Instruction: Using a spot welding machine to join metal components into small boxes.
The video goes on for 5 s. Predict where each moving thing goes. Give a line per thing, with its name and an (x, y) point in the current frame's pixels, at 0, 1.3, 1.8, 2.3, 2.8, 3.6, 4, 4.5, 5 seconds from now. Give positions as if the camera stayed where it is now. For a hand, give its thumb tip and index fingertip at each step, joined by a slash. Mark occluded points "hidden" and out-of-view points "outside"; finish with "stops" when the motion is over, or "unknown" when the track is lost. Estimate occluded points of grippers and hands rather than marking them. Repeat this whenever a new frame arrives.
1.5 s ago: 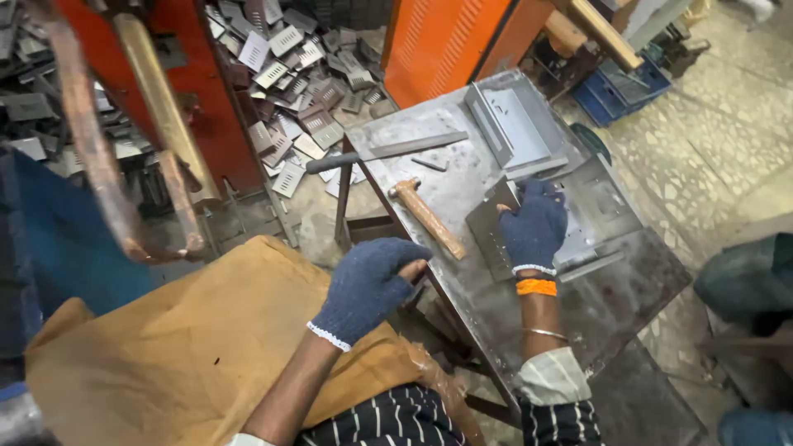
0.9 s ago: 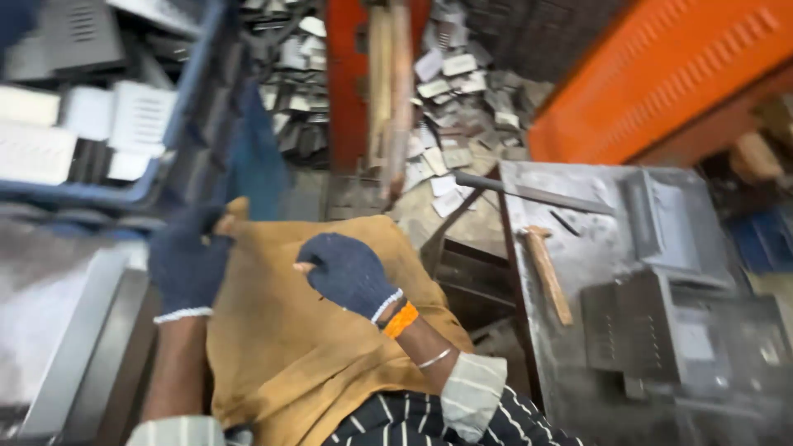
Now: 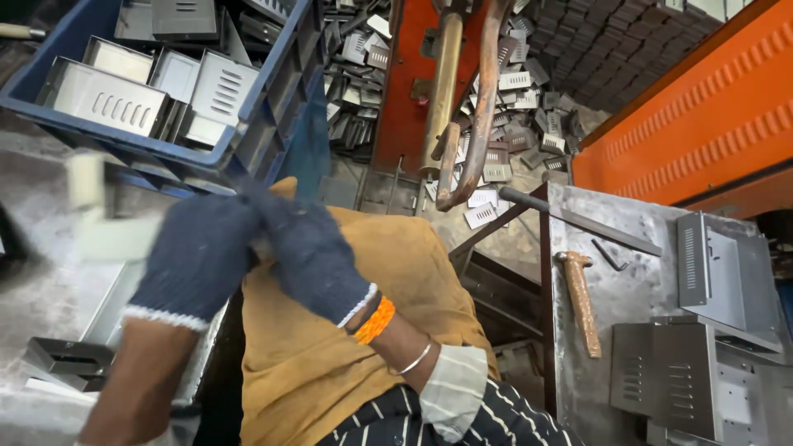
grey sheet-metal box chassis: (130, 229) (484, 164) (483, 163) (495, 165) (491, 186) (491, 181) (504, 132) (507, 114) (507, 123)
small louvered metal side panel: (223, 89) (223, 89) (187, 59) (204, 89) (357, 217) (404, 206) (415, 155) (421, 136) (419, 139)
left hand: (255, 235)/(256, 215) (273, 109)/(272, 91) (239, 68)/(214, 67) (157, 82)/(160, 71) (333, 186)/(386, 187) (386, 162)/(426, 162) (441, 190)/(399, 121) (446, 160)/(411, 105) (432, 173)/(402, 122)
right hand: (261, 254)/(238, 180) (501, 198)/(488, 177) (498, 202)/(486, 195) (500, 207)/(489, 200) (476, 232)/(477, 212) (484, 228)/(486, 208) (494, 180)/(493, 163) (493, 162)/(493, 147) (491, 168)/(504, 146)

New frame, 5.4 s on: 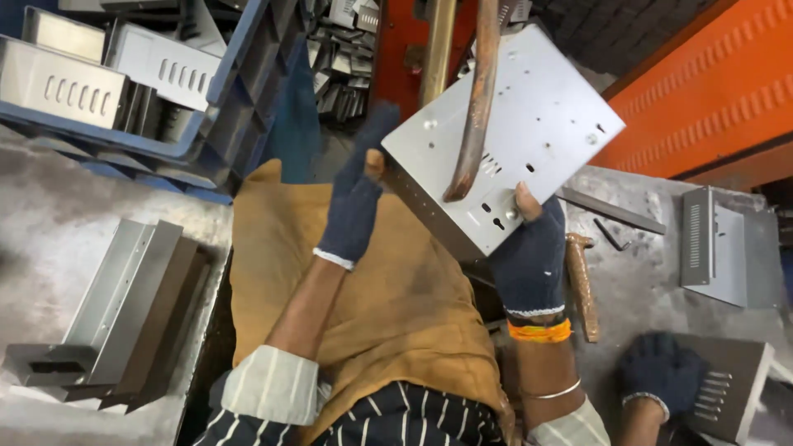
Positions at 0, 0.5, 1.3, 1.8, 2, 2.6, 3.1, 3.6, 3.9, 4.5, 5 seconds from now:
grey sheet-metal box chassis: (502, 142) (512, 138) (531, 117) (517, 110) (508, 120) (488, 108) (447, 116) (468, 238) (532, 202) (533, 196) (496, 258)
small louvered metal side panel: (428, 211) (468, 233) (483, 226) (498, 223) (500, 224) (440, 219) (395, 215) (410, 211) (418, 204) (424, 198) (395, 243)
left hand: (380, 154)/(388, 114) (413, 189)/(433, 165) (420, 199)/(430, 172) (466, 224)/(447, 177) (463, 224)/(437, 177) (382, 217)/(378, 167) (344, 205)/(339, 173) (390, 177)/(383, 162) (438, 209)/(417, 134) (441, 214)/(421, 137) (312, 217)/(351, 183)
right hand: (523, 189)/(509, 160) (532, 177)/(538, 142) (539, 161)/(549, 114) (543, 131)/(530, 112) (539, 136)/(523, 121) (513, 144)/(504, 115) (478, 145)/(481, 114) (489, 200)/(487, 178) (479, 170)/(491, 197) (481, 183)/(499, 202) (467, 217)/(484, 254)

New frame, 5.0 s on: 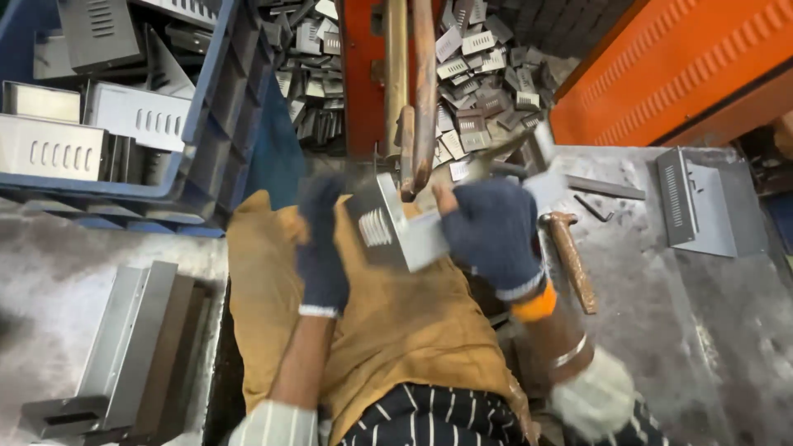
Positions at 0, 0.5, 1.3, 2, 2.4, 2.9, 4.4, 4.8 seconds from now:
grey sheet-metal box chassis: (458, 213) (346, 181) (347, 112) (457, 264) (717, 275) (658, 271) stops
grey sheet-metal box chassis: (121, 347) (121, 347) (121, 347) (121, 347) (121, 348) (120, 348) (590, 71) (436, 134)
small louvered metal side panel: (50, 149) (50, 149) (50, 149) (50, 149) (50, 149) (50, 149) (75, 92) (290, 195)
left hand: (293, 215)/(328, 180) (405, 168)/(371, 190) (401, 138)/(372, 146) (505, 270)/(481, 287) (582, 316)/(578, 302) (202, 298)/(123, 286) (29, 98)/(41, 101) (272, 166)/(304, 180)
right hand: (439, 190)/(462, 223) (438, 212)/(446, 158) (428, 182)/(441, 125) (562, 226)/(539, 243) (635, 266)/(653, 259) (477, 232)/(478, 209) (420, 333)/(444, 300) (443, 222)/(464, 188)

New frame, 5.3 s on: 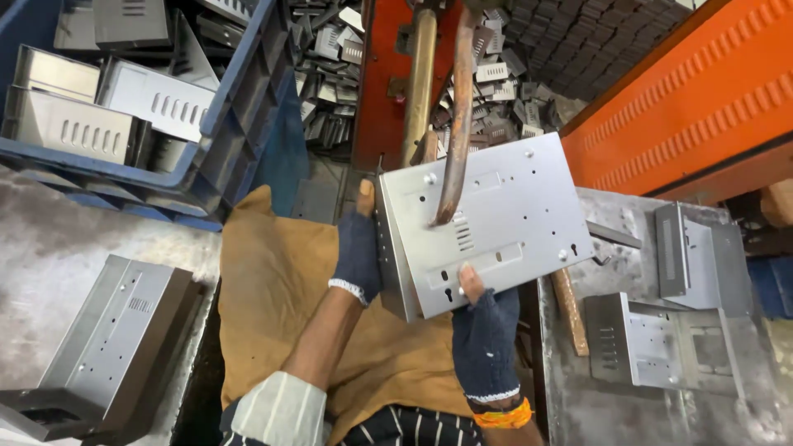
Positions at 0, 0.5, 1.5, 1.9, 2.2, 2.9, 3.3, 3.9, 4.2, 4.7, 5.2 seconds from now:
grey sheet-metal box chassis: (486, 223) (483, 212) (499, 146) (509, 154) (489, 187) (513, 161) (516, 153) (506, 149) (483, 129) (472, 139) (423, 144)
small louvered metal side panel: (392, 254) (388, 243) (406, 158) (407, 178) (412, 255) (468, 252) (465, 254) (492, 247) (480, 234) (462, 241) (402, 245)
left hand: (365, 185)/(394, 205) (417, 272)/(373, 199) (424, 188)/(389, 125) (371, 151)/(372, 131) (344, 166)/(359, 150) (414, 205)/(434, 188) (410, 215)/(423, 201) (455, 252)/(435, 189) (445, 236)/(425, 186) (401, 242)/(382, 188) (345, 240)/(340, 195)
right hand: (468, 272)/(483, 242) (473, 266)/(472, 244) (457, 214)/(470, 178) (481, 205)/(489, 181) (500, 242)/(496, 203) (548, 186)/(525, 169) (534, 189)/(531, 163) (536, 155)/(518, 138) (518, 137)/(503, 127) (507, 153)/(493, 140) (462, 160)/(455, 138)

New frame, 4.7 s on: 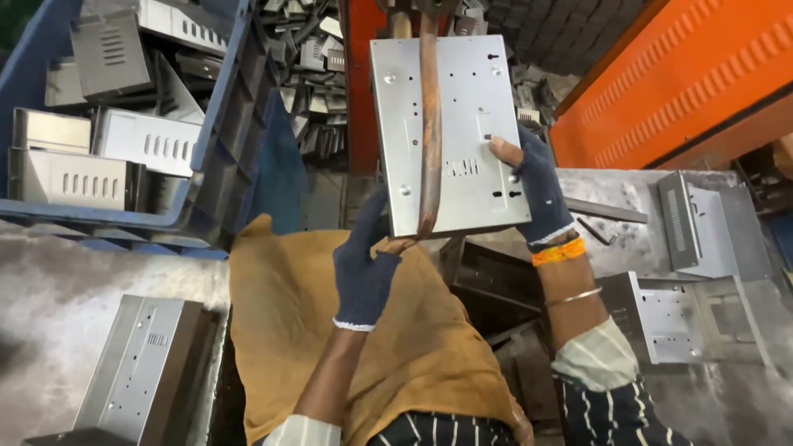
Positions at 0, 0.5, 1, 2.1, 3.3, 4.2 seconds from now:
grey sheet-metal box chassis: (449, 136) (403, 146) (419, 142) (415, 250) (487, 208) (482, 196)
small louvered metal side panel: (458, 235) (400, 245) (408, 240) (386, 258) (400, 211) (389, 206)
wooden-handled hammer: (573, 281) (573, 281) (573, 281) (453, 266) (576, 270) (576, 270)
left hand: (400, 243)/(375, 193) (346, 247)/(337, 204) (357, 231)/(353, 203) (385, 201)/(370, 218) (417, 223)/(397, 155) (406, 218)/(392, 149)
right hand: (492, 143)/(478, 132) (449, 156)/(440, 135) (477, 167)/(464, 155) (441, 286)/(461, 260) (469, 175)/(488, 205) (454, 168)/(477, 195)

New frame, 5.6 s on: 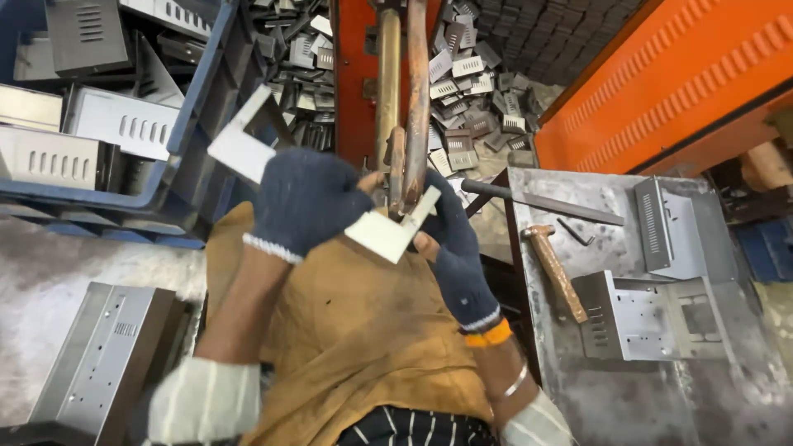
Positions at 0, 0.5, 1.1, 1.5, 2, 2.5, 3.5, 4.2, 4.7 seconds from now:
grey sheet-metal box chassis: (322, 192) (325, 124) (346, 134) (352, 220) (597, 323) (677, 326) (599, 300) stops
grey sheet-metal box chassis: (99, 359) (99, 359) (99, 359) (99, 359) hidden hidden (72, 384) (188, 284) (371, 152)
small louvered metal side panel: hidden hidden hidden hidden hidden (627, 323) (585, 327) hidden hidden
left hand: (381, 182)/(351, 197) (381, 166)/(348, 176) (388, 159)/(371, 157) (389, 208)/(363, 214) (618, 365)/(613, 335) (592, 351)/(591, 346) (135, 360)/(129, 358) (58, 175)/(36, 174) (92, 129)/(71, 134)
right hand: (417, 234)/(431, 179) (404, 225)/(425, 162) (443, 188)/(441, 151) (427, 248)/(445, 183) (756, 320)/(675, 321) (691, 360)/(693, 376) (241, 330)/(222, 314) (288, 297)/(281, 265) (377, 342)/(392, 311)

